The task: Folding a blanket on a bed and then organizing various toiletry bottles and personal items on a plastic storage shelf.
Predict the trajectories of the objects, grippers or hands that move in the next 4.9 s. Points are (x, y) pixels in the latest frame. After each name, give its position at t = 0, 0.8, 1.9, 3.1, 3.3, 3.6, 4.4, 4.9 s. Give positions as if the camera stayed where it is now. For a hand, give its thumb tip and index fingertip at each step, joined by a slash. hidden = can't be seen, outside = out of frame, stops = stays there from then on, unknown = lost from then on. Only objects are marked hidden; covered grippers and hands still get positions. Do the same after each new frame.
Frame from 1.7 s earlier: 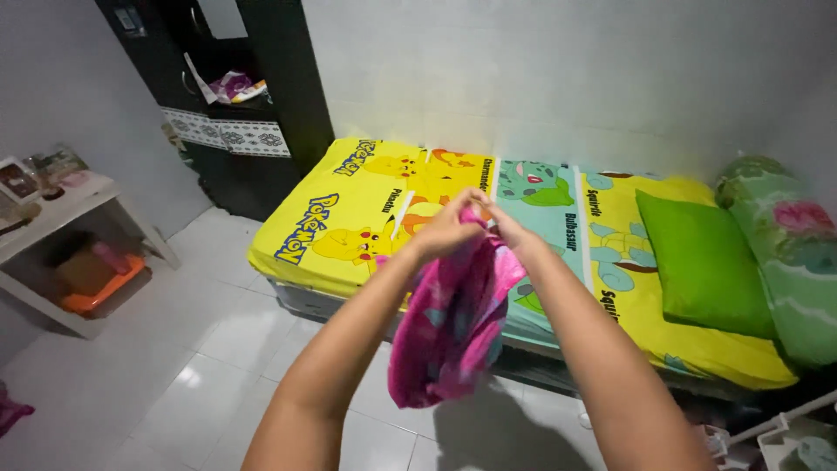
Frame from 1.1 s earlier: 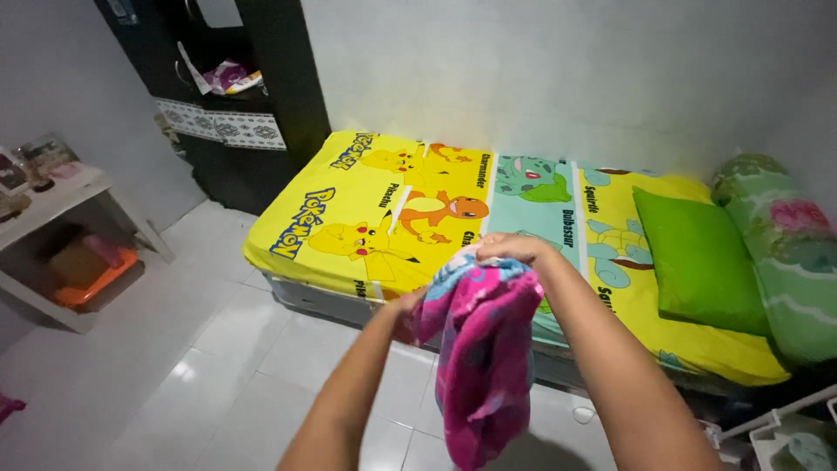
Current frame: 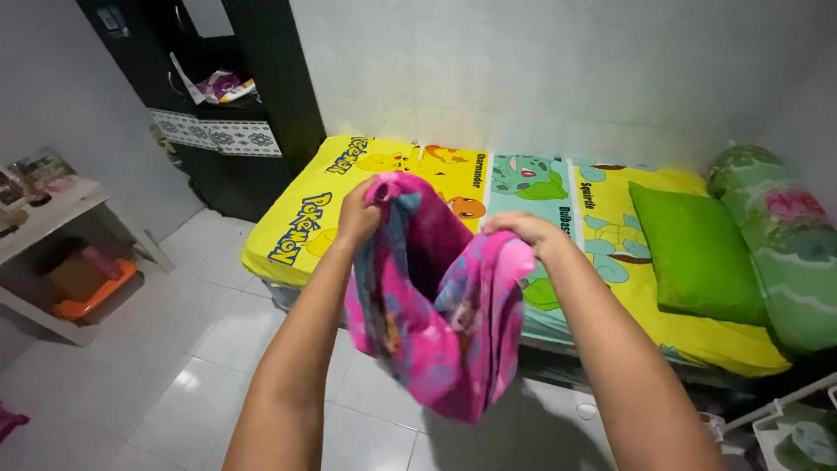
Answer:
pink Frozen blanket: (438, 307) (457, 303) (426, 274) (386, 300) (360, 286) (316, 257) (311, 180) (333, 126)
left hand: (381, 201)/(388, 179) (467, 224)/(456, 188) (282, 184)/(262, 178) (235, 262)/(222, 245) (213, 256)/(200, 241) (174, 225)/(168, 215) (206, 129)/(201, 126) (241, 93)/(241, 88)
right hand: (486, 232)/(482, 227) (459, 203)/(459, 205) (567, 223)/(561, 198) (489, 226)/(483, 212) (446, 212)/(438, 199) (392, 196)/(388, 192) (366, 121)/(369, 118) (376, 108)/(379, 97)

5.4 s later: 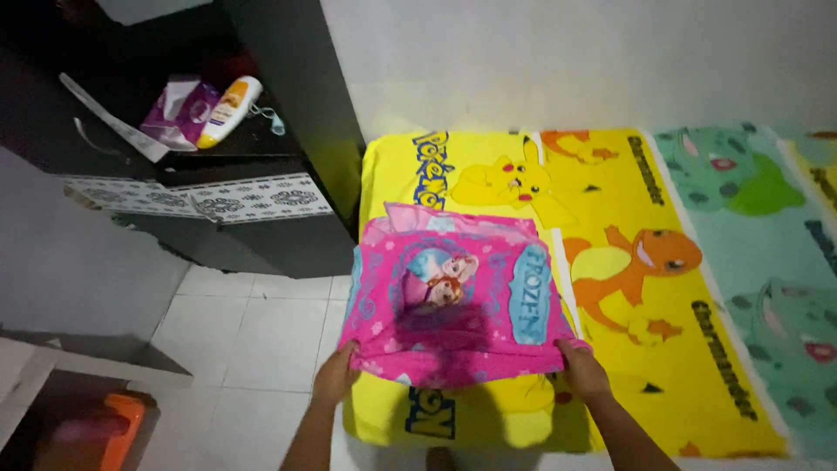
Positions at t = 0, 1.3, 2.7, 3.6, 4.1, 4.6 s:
pink Frozen blanket: (455, 298) (460, 358) stops
left hand: (359, 369)/(361, 342) (431, 384)/(429, 363) (417, 356)/(411, 336) (425, 410)/(405, 387) (455, 465)/(443, 413) (448, 470)/(452, 453)
right hand: (566, 369)/(555, 341) (452, 388)/(454, 364) (467, 367)/(472, 350) (478, 420)/(494, 400) (475, 445)/(492, 413) (477, 462)/(471, 443)

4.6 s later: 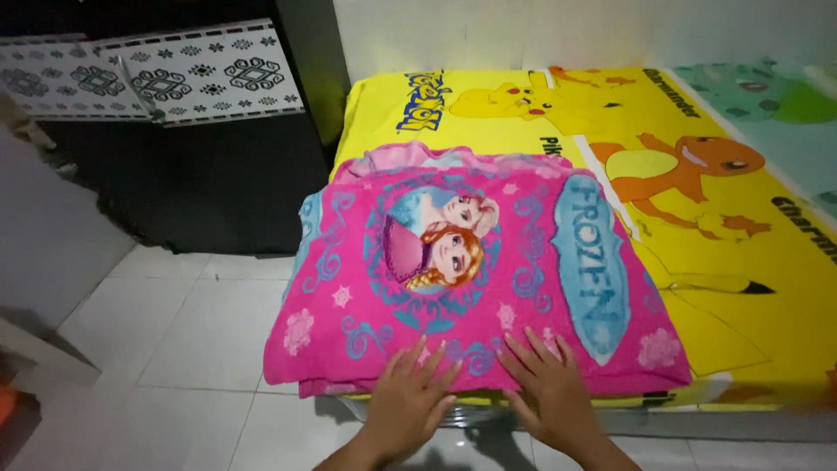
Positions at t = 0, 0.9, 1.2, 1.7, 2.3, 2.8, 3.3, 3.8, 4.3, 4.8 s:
pink Frozen blanket: (468, 275) (448, 265) (470, 261) (508, 197) (508, 197) (508, 197) hidden hidden hidden hidden
left hand: (455, 399)/(461, 365) (342, 196)/(320, 189) (361, 222)/(344, 215) (339, 157)/(303, 140) outside unknown
right hand: (504, 393)/(493, 354) (569, 189)/(587, 181) (573, 196)/(592, 164) (526, 123)/(545, 60) outside unknown

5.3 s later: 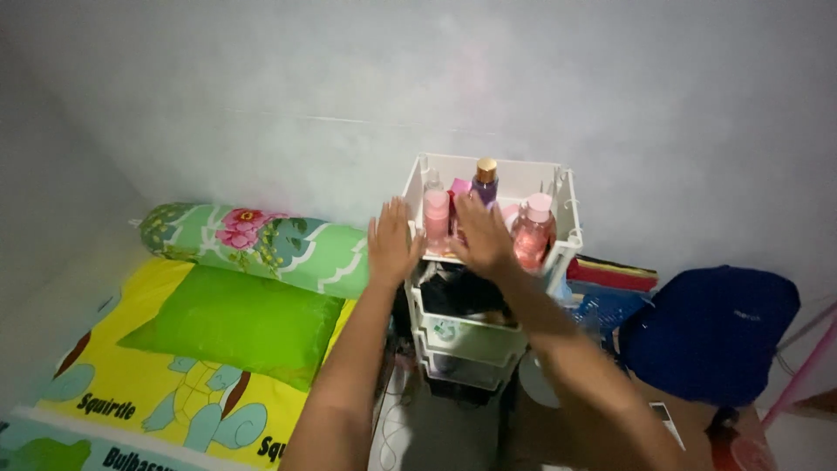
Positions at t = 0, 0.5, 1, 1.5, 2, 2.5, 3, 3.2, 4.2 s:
purple bottle with gold cap: (485, 183) (485, 191) (486, 191) (486, 161) (435, 161) (427, 147) stops
small pink box: (460, 188) (460, 188) (460, 188) (460, 188) (460, 188) (460, 188) (454, 185) (458, 183) (460, 169)
left hand: (423, 232)/(404, 203) (455, 179)/(453, 152) (439, 198)/(440, 194) (438, 204)/(443, 200) (434, 203)/(438, 199) (443, 197)/(442, 193) (436, 197)/(438, 190) stops
right hand: (445, 239)/(452, 198) (479, 183)/(473, 161) (486, 190)/(485, 179) (491, 151)/(490, 142) (434, 154)/(429, 150) (429, 144)/(438, 119) (457, 191)/(454, 188) (466, 188)/(464, 182) (525, 187)/(528, 179)

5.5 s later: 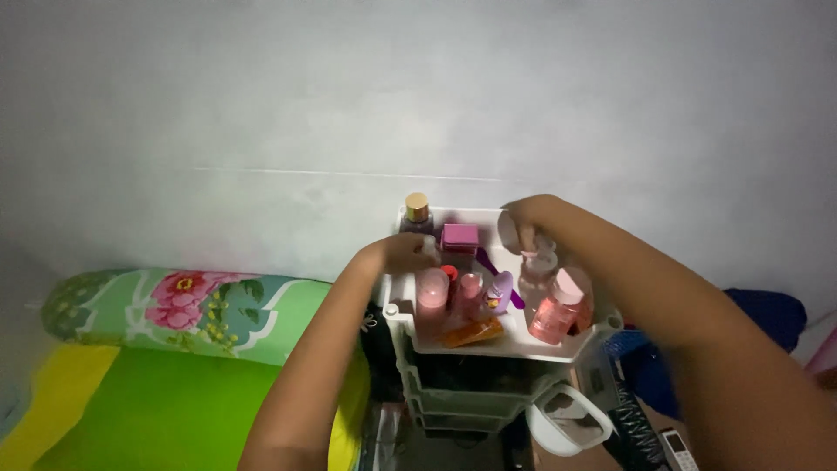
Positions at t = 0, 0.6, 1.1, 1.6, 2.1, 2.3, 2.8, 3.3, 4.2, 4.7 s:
large clear pink bottle with pale pink cap: (556, 307) (556, 307) (552, 307) (522, 270) (506, 237) (509, 234) (516, 233) stops
small bottle with round white lid: (538, 263) (540, 267) hidden hidden hidden hidden (554, 251) stops
flat white printed sachet: hidden hidden hidden (591, 319) (591, 319) (591, 319) (615, 306) (601, 288) (609, 276) (609, 276)
lilac roll-on deodorant: (498, 292) (498, 292) (498, 292) (495, 299) hidden hidden hidden hidden (520, 284) hidden
left hand: (433, 266)/(432, 263) (436, 263)/(436, 248) (487, 251)/(476, 231) (507, 277)/(499, 277) (518, 285)/(513, 264) (520, 287)/(508, 278) (562, 281)/(548, 279) (537, 284)/(535, 272) (538, 251)/(525, 253) (507, 252)/(507, 232)
right hand: (541, 273)/(524, 239) (539, 252)/(532, 226) (562, 298)/(545, 279) (532, 258)/(518, 247) (516, 229)/(496, 214) (519, 230)/(499, 207) (561, 261)/(569, 254) (616, 258)/(612, 249) (548, 284)/(549, 273) (504, 286)/(510, 270)

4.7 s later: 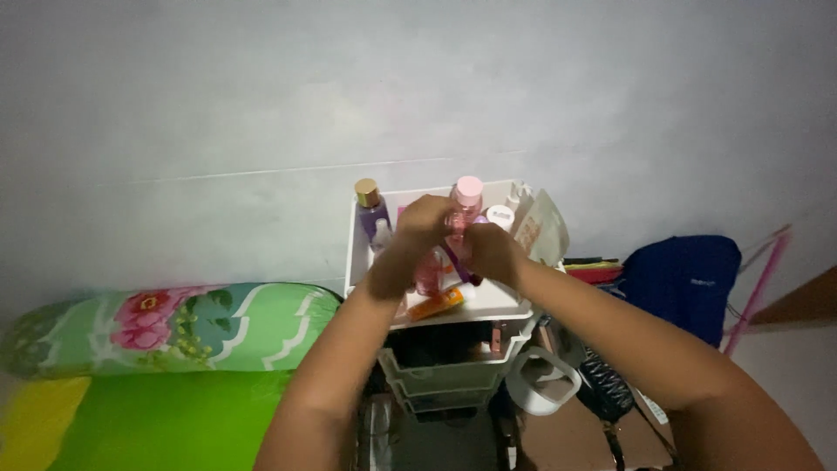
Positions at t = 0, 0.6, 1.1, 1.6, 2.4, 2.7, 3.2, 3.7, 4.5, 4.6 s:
small pink perfume bottle: (428, 272) (435, 268) (496, 258) (497, 255) (500, 250) (500, 250) hidden hidden hidden hidden
orange tube with white cap: (439, 302) (439, 302) (439, 302) (439, 302) (413, 303) (451, 283) (494, 259) (494, 267) (491, 276) hidden
purple cosmetic brush: (455, 262) (453, 266) (452, 268) (445, 268) (428, 257) (429, 252) (445, 267) (446, 266) (442, 264) (434, 259)
left hand: (460, 228)/(457, 208) (421, 236)/(416, 222) (454, 251)/(451, 242) (442, 254)/(442, 238) (429, 230)/(426, 238) (435, 233)/(430, 236) (431, 238)/(434, 248) (430, 242)/(433, 247) (427, 234)/(430, 238) (423, 214)/(424, 230)
right hand: (459, 259)/(463, 245) (431, 249)/(428, 239) (492, 250)/(495, 240) (504, 253)/(501, 234) (410, 304)/(412, 287) (445, 277)/(455, 274) (491, 255)/(493, 243) (492, 261)/(500, 247) (487, 251)/(484, 225) (468, 247)/(465, 223)

